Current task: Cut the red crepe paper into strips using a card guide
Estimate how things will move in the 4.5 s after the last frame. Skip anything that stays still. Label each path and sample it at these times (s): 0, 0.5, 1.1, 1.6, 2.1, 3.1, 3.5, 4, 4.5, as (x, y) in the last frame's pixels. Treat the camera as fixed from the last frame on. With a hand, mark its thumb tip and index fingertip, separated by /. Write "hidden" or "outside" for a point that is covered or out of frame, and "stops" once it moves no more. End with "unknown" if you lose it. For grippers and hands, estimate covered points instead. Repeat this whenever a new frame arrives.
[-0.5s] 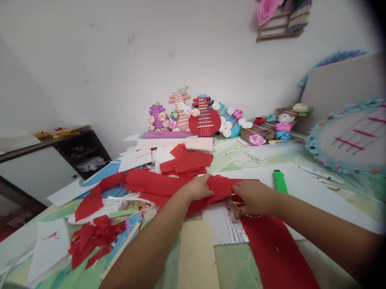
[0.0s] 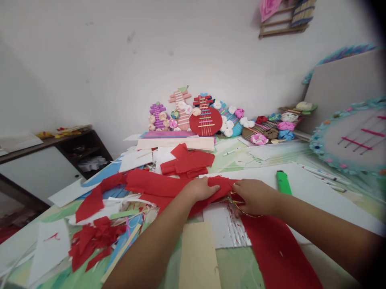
left hand: (221, 187)/(210, 183) (215, 186)/(213, 181) (216, 189)/(212, 185) (221, 190)/(215, 192) (220, 184)/(219, 179) (211, 177)/(212, 166) (211, 176)/(212, 166) (210, 173)/(211, 163) (210, 171)/(210, 160)
right hand: (239, 207)/(240, 201) (239, 208)/(239, 202) (235, 209)/(237, 204) (235, 210)/(239, 207) (235, 209)/(234, 207) (240, 209)/(233, 215) (233, 213)/(236, 209) (235, 208)/(231, 213) (229, 207)/(237, 209)

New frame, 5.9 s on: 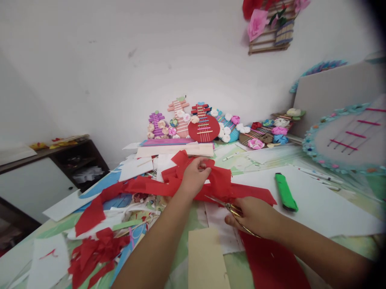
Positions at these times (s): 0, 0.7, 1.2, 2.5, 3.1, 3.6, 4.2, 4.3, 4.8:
gold-handled scissors: (232, 209) (230, 204) (245, 213) (238, 217) (236, 215) (259, 176) (268, 172) (260, 173) (254, 164)
large red crepe paper sheet: (244, 194) (245, 193) (237, 191) (243, 189) (257, 211) stops
small red crepe paper piece: (219, 181) (219, 180) (215, 177) (212, 177) (212, 175) (221, 183) (240, 193) (239, 194) (235, 191)
left hand: (209, 170)/(209, 160) (211, 169)/(212, 159) (207, 164)/(205, 155) (205, 162)/(198, 157) (203, 159)/(195, 156) (212, 161)/(204, 152) (233, 186)/(231, 164) (232, 190)/(234, 165) (238, 188)/(233, 172)
right hand: (227, 217)/(241, 219) (223, 207)/(237, 215) (236, 216)/(250, 222) (238, 198)/(237, 229) (236, 195)/(233, 221) (246, 179)/(247, 183) (254, 170)/(253, 179) (252, 170)/(248, 183) (239, 170)/(238, 169)

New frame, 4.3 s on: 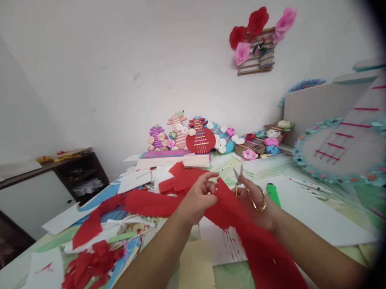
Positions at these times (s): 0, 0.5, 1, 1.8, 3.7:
gold-handled scissors: (242, 185) (238, 176) (222, 179) (234, 184) hidden
small red crepe paper piece: (224, 204) (222, 201) (213, 196) (194, 189) hidden
left hand: (217, 200)/(220, 177) (225, 198)/(222, 183) (212, 183)/(218, 186) (197, 180)/(198, 186) unknown
right hand: (236, 182)/(232, 193) (225, 181)/(225, 180) (211, 182)/(214, 180) (229, 178)/(228, 186) unknown

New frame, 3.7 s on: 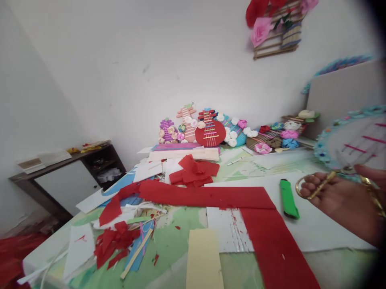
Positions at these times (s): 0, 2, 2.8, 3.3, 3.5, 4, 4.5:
gold-handled scissors: hidden (290, 195) (346, 193) (267, 180) (258, 176) (258, 187) (245, 197)
large red crepe paper sheet: (238, 198) (238, 198) (232, 184) (228, 177) (229, 180) (219, 175) (210, 176)
white foam board: (289, 222) (294, 213) (290, 205) (271, 200) (288, 209) stops
green utility knife: (288, 199) (288, 199) (349, 190) (362, 204) stops

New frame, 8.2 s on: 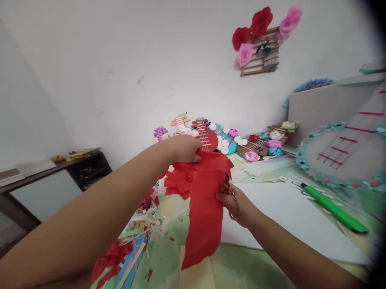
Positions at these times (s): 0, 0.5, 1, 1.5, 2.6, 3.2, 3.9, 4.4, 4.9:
gold-handled scissors: (230, 193) (217, 180) (213, 188) (226, 185) (232, 178) (273, 199) (278, 207) (238, 195) (228, 194)
large red crepe paper sheet: (208, 178) (188, 170) (167, 148) (175, 118) (198, 177) (243, 193) (244, 210) (210, 184) (191, 184)
white foam board: (277, 217) (264, 212) (256, 219) (267, 223) stops
left hand: (198, 159)/(195, 157) (190, 154)/(176, 155) (166, 121)/(138, 119) (169, 100)/(146, 97) (195, 162)/(179, 159) (194, 202)/(195, 198) (218, 243)/(221, 224) (168, 177)/(174, 166) (144, 160)/(154, 151)
right hand: (215, 194)/(213, 188) (217, 183)/(218, 181) (213, 191)/(215, 189) (225, 189)/(229, 188) (215, 183)/(214, 175) (256, 191)/(251, 188) (260, 199)/(256, 197) (225, 197)/(223, 192) (210, 198)/(205, 192)

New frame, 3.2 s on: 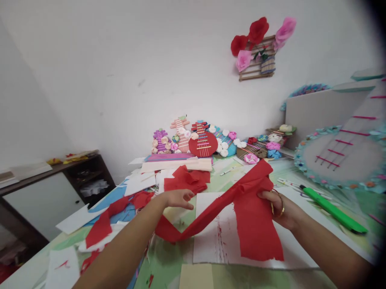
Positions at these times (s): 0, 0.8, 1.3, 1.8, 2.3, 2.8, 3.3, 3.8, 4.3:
gold-handled scissors: (274, 201) (279, 209) (240, 197) (230, 197) (236, 213) (238, 210) (241, 203) (216, 199) (216, 194)
large red crepe paper sheet: (244, 195) (246, 213) (212, 187) (193, 187) (205, 202) (208, 207) (208, 203) (205, 204) (204, 204)
left hand: (195, 205)/(196, 201) (221, 246)/(222, 227) (169, 180)/(175, 168) (147, 163)/(157, 154) (175, 203)/(174, 196) (180, 208)/(178, 203) (182, 199)/(180, 194) outside/(229, 242) (227, 271)/(224, 262)
right hand: (258, 194)/(252, 190) (261, 202)/(258, 200) (226, 200)/(224, 195) (212, 201)/(206, 194) (223, 216)/(228, 218) (231, 195)/(237, 216) (232, 200)/(238, 209) (217, 207)/(219, 201) (213, 201)/(217, 196)

